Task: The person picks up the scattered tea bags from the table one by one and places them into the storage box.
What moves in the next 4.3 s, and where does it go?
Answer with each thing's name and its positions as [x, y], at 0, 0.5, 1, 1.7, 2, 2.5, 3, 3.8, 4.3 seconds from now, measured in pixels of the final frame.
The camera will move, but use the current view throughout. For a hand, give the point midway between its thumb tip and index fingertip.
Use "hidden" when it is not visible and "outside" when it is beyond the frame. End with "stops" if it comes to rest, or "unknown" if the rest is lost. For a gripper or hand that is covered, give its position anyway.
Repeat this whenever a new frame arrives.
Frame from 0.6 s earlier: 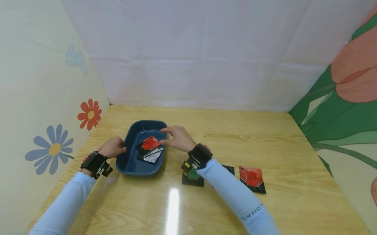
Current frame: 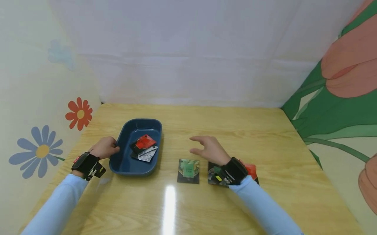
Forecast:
red and black tea bag: [252, 172] [252, 172] [246, 174] [244, 173] [243, 173] [244, 164] [243, 159] [226, 153] [216, 151]
right hand: [198, 145] [228, 156] [253, 167] [252, 172] [252, 172] [258, 165] [257, 157] [239, 150] [230, 147]

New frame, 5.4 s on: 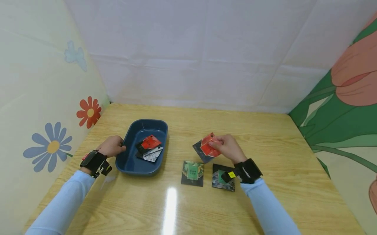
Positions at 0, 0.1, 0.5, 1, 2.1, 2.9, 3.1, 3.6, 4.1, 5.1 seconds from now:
red and black tea bag: [207, 148] [205, 148] [197, 147] [190, 148] [174, 148] [158, 148] [156, 149] [153, 158] [149, 160] [149, 160]
right hand: [218, 145] [216, 145] [208, 145] [201, 146] [182, 145] [171, 144] [169, 144] [162, 139] [173, 144] [218, 161]

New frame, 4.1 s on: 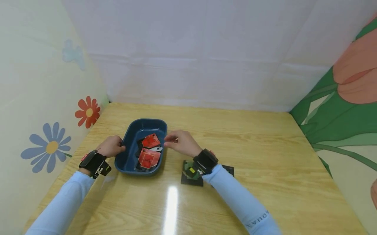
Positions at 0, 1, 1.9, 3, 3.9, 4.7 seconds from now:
dark tea bag with green label: [229, 170] [229, 170] [222, 176] [222, 175] [205, 166] [193, 165]
right hand: [172, 143] [218, 161] [228, 172] [229, 172] [215, 163] [203, 161]

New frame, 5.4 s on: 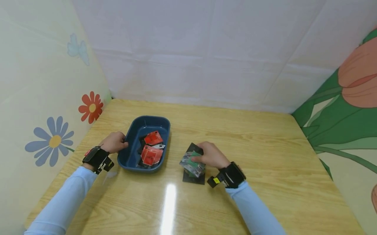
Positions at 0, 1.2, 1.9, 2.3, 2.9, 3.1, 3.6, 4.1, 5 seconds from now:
dark tea bag with green label: [193, 160] [182, 156] [174, 153] [168, 151] [160, 148] [159, 148] [149, 157] stops
right hand: [199, 159] [188, 155] [180, 152] [175, 149] [167, 147] [165, 144] [168, 138] [178, 136] [194, 150]

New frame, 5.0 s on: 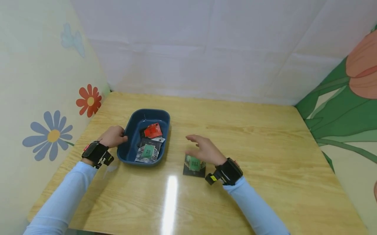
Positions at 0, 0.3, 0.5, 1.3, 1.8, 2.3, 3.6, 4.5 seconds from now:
light green tea bag: [194, 165] [194, 165] [194, 165] [194, 164] [194, 165] [193, 164] [189, 155] [182, 152]
right hand: [194, 145] [197, 149] [200, 154] [202, 159] [202, 160] [201, 160] [198, 154] [191, 150]

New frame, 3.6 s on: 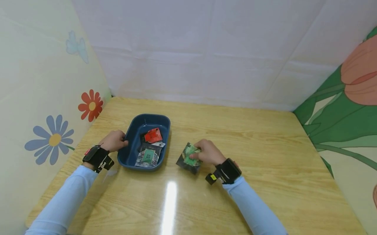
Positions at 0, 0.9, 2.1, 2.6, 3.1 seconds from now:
light green tea bag: [190, 158] [182, 155] [172, 152] [169, 149] [164, 148]
right hand: [198, 158] [190, 154] [182, 151] [180, 148] [173, 148]

